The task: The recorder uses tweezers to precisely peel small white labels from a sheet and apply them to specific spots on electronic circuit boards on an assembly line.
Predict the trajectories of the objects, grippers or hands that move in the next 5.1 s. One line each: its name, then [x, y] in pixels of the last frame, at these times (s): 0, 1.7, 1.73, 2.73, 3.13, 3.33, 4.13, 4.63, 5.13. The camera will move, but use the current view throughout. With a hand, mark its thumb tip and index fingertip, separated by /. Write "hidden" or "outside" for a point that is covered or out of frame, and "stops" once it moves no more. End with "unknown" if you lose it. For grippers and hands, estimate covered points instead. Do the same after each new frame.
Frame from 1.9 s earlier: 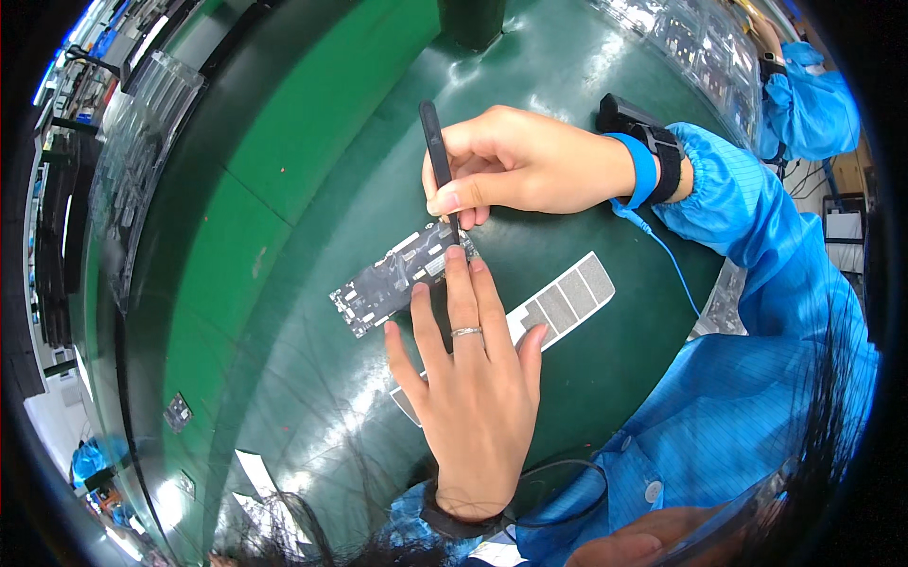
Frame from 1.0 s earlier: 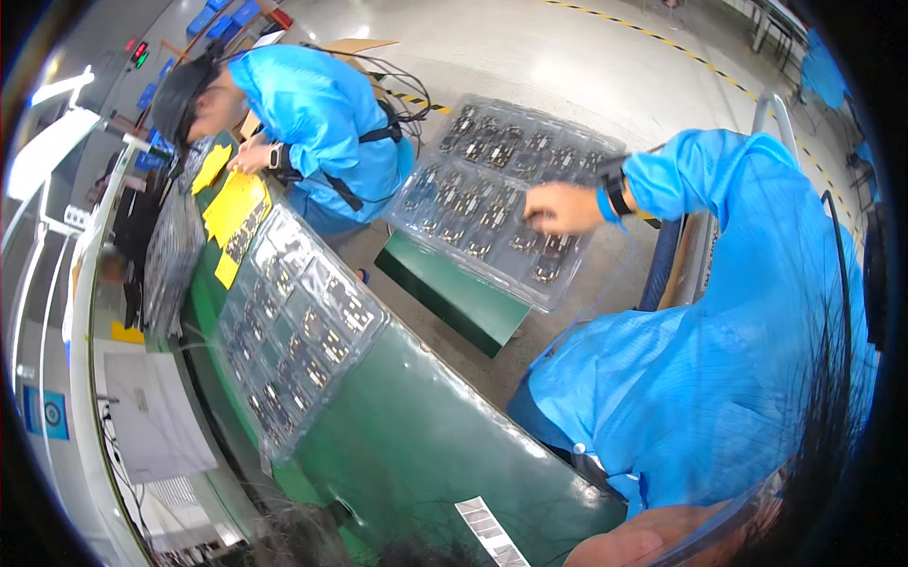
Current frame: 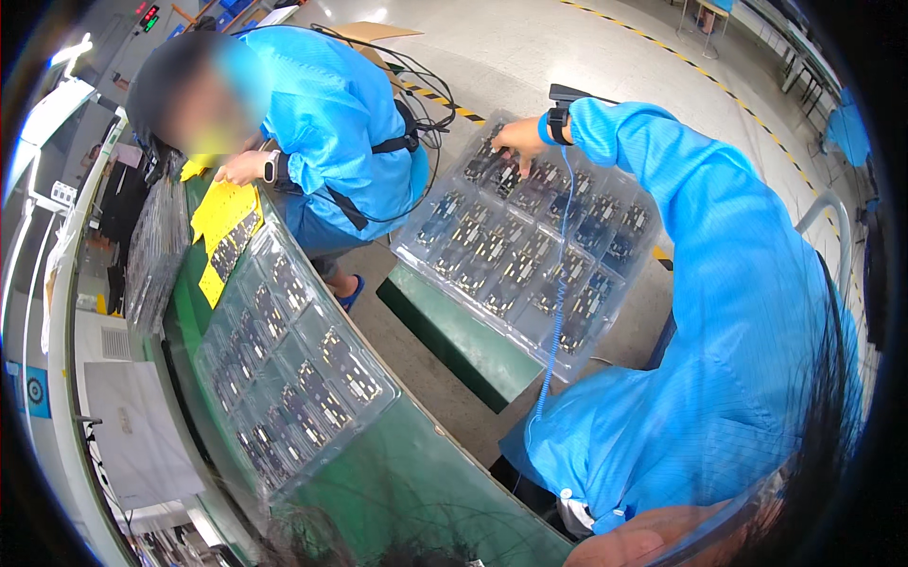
black circuit board: [502, 167] outside outside outside outside outside outside outside outside
black circuit board: [502, 167] outside outside outside outside outside outside outside outside
black circuit board: [502, 167] outside outside outside outside outside outside outside outside
left hand: [415, 507]/[385, 494] [588, 538]/[540, 550] [589, 540]/[542, 552] [574, 538]/[525, 565] outside outside outside outside outside
right hand: [523, 179]/[502, 155] outside outside outside outside outside outside outside outside

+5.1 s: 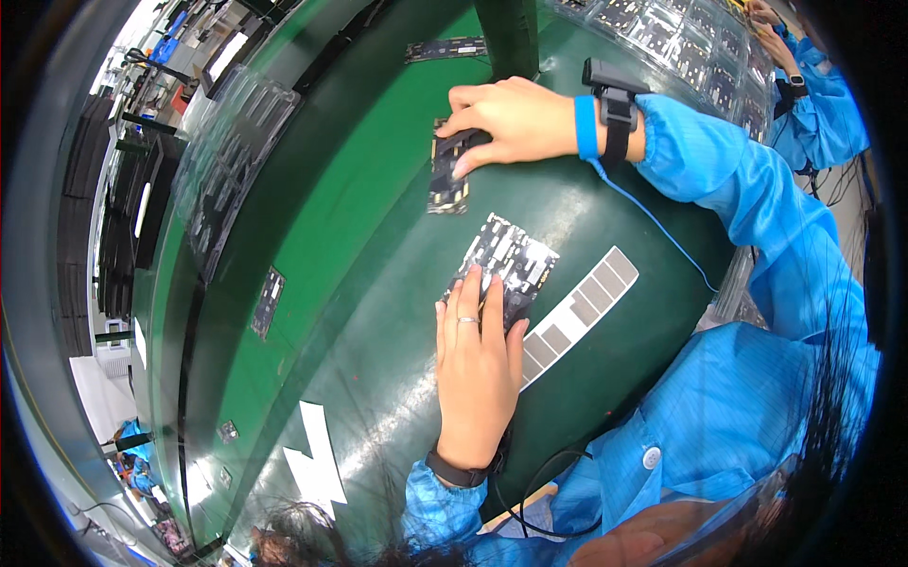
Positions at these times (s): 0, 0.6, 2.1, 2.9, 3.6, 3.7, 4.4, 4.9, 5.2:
black tweezers: [465, 140] [455, 173] [523, 239] [485, 182] [458, 212] [459, 212] [460, 206] [458, 212] [473, 221]
black circuit board: [521, 288] [521, 268] [479, 282] stops
black circuit board: [482, 262] [486, 245] [452, 248] stops
black circuit board: [450, 167] [439, 214] [429, 221] stops
left hand: [521, 324]/[495, 280] [518, 303]/[498, 259] [600, 357]/[562, 303] [584, 330]/[530, 276] [587, 338]/[532, 280] [587, 338]/[533, 280] [585, 337]/[531, 278] stops
right hand: [466, 172]/[449, 135] [456, 198]/[437, 169] [522, 282]/[518, 266] [483, 226]/[481, 221] [466, 252]/[475, 247] [467, 252]/[475, 247] [464, 245]/[473, 243] [464, 251]/[473, 247] [480, 255]/[471, 246]

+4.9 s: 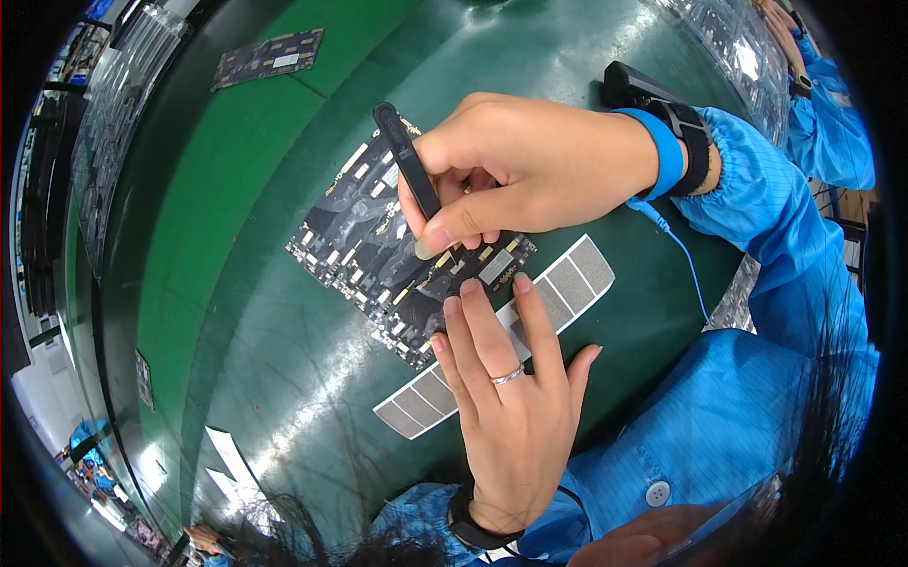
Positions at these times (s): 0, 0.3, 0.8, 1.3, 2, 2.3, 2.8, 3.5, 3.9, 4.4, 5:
black tweezers: [416, 176] [449, 196] [565, 137] [531, 264] [550, 231] [494, 122] [472, 130] [573, 116] [536, 239] [537, 238] [492, 149]
black circuit board: [268, 60] [268, 60] [248, 88] [268, 309] stops
left hand: [582, 352]/[522, 280] [587, 350]/[514, 281] [243, 99]/[232, 69] [269, 327]/[235, 294] [585, 381]/[547, 326] [593, 346]/[554, 286] [579, 337]/[528, 273] [603, 339]/[536, 260] [609, 388]/[568, 325] [610, 386]/[565, 325] [594, 348]/[544, 280]
right hand: [429, 248]/[438, 235] [465, 262]/[442, 240] [551, 213]/[516, 194] [530, 331]/[513, 300] [540, 304]/[523, 278] [485, 184]/[473, 180] [472, 197]/[472, 193] [539, 196]/[512, 173] [531, 304]/[522, 272] [532, 311]/[524, 287] [493, 217]/[483, 205]

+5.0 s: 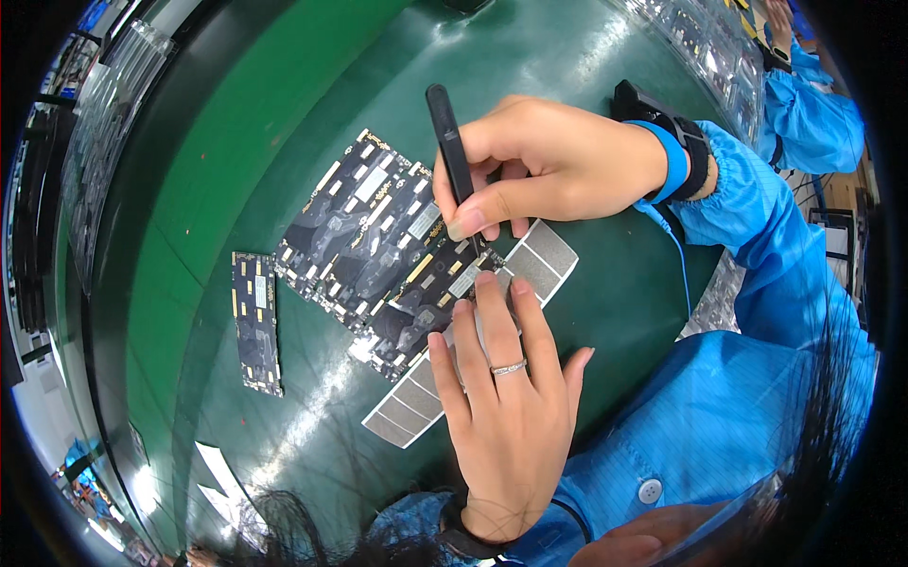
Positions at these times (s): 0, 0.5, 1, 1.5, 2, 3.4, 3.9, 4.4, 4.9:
black tweezers: [455, 163] [454, 169] [486, 100] [499, 131] [478, 165] [369, 62] [335, 105] [333, 105] [468, 171]
black circuit board: [423, 310] [423, 310] [444, 306] [195, 136] [167, 152] stops
left hand: [576, 355]/[518, 289] [571, 357]/[516, 291] [474, 353]/[420, 292] [196, 167]/[165, 142] [568, 370]/[501, 294] [508, 255]/[409, 189] unknown
right hand: [457, 227]/[452, 218] [465, 232]/[456, 221] [469, 159]/[452, 155] [488, 187]/[480, 188] [470, 228]/[452, 212] [363, 108]/[366, 114] [335, 154]/[352, 150] [336, 152]/[351, 148] [473, 239]/[453, 217]

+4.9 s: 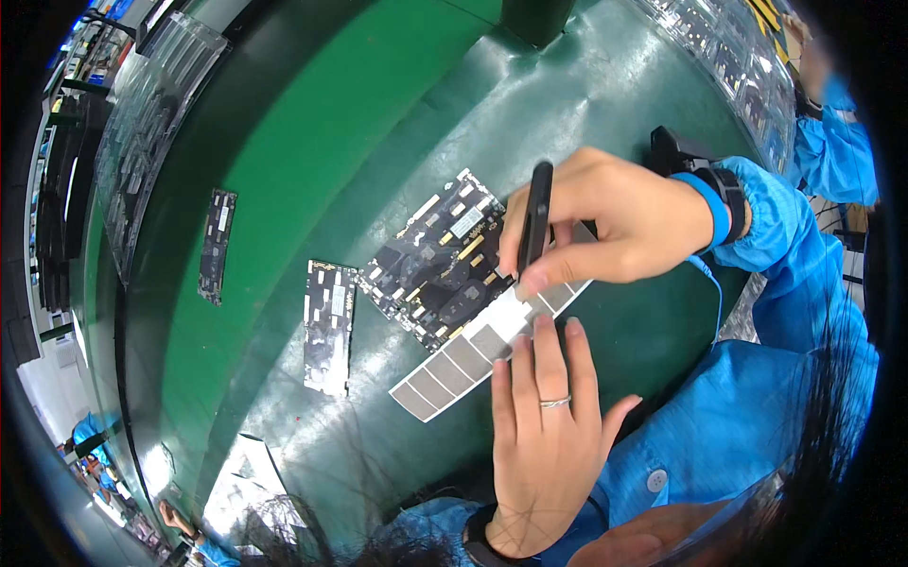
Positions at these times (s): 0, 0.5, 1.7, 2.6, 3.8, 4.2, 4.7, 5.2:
black tweezers: [533, 227] [519, 238] [423, 112] [411, 126] [524, 255] [439, 122] stops
right hand: [535, 290]/[517, 267] [522, 308]/[516, 286] [422, 154]/[442, 156] [422, 170]/[442, 166] [529, 314]/[516, 292] [445, 176]/[447, 177] [447, 174]/[458, 176] [447, 177]/[456, 176]

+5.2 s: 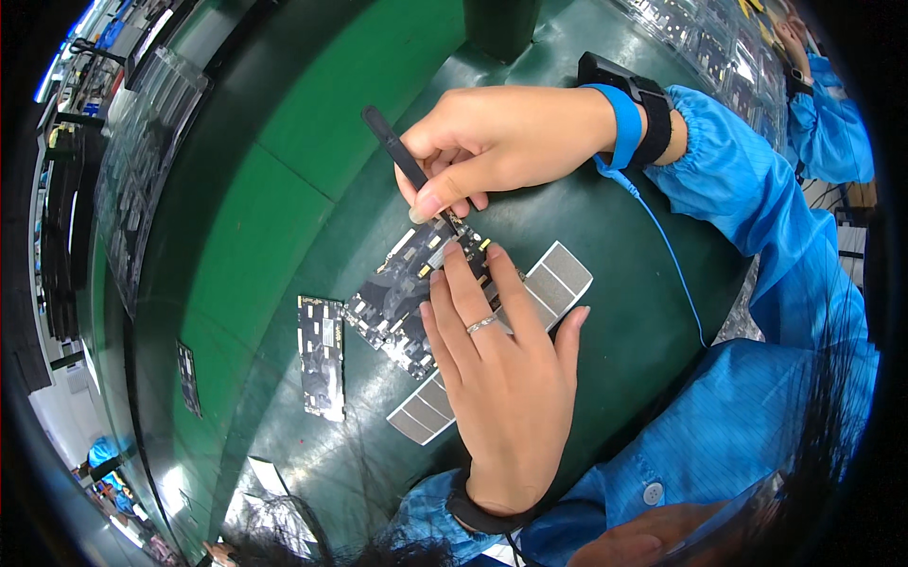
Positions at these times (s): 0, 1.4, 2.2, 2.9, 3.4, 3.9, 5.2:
black tweezers: [409, 167] [434, 163] [452, 60] [403, 247] [501, 259] [504, 256] [404, 182]
black circuit board: [404, 276] [404, 276] [307, 160] [270, 182] stops
left hand: [575, 310]/[498, 255] [575, 309]/[482, 249] [313, 187]/[272, 166] [612, 372]/[569, 310] [617, 380]/[575, 323] [621, 378]/[579, 321] [579, 333]/[508, 274]
right hand: [418, 220]/[431, 214] [451, 218]/[439, 207] [433, 82]/[415, 95] [411, 292]/[411, 283] [507, 315]/[505, 292] [515, 309]/[505, 292] [410, 233]/[449, 221]

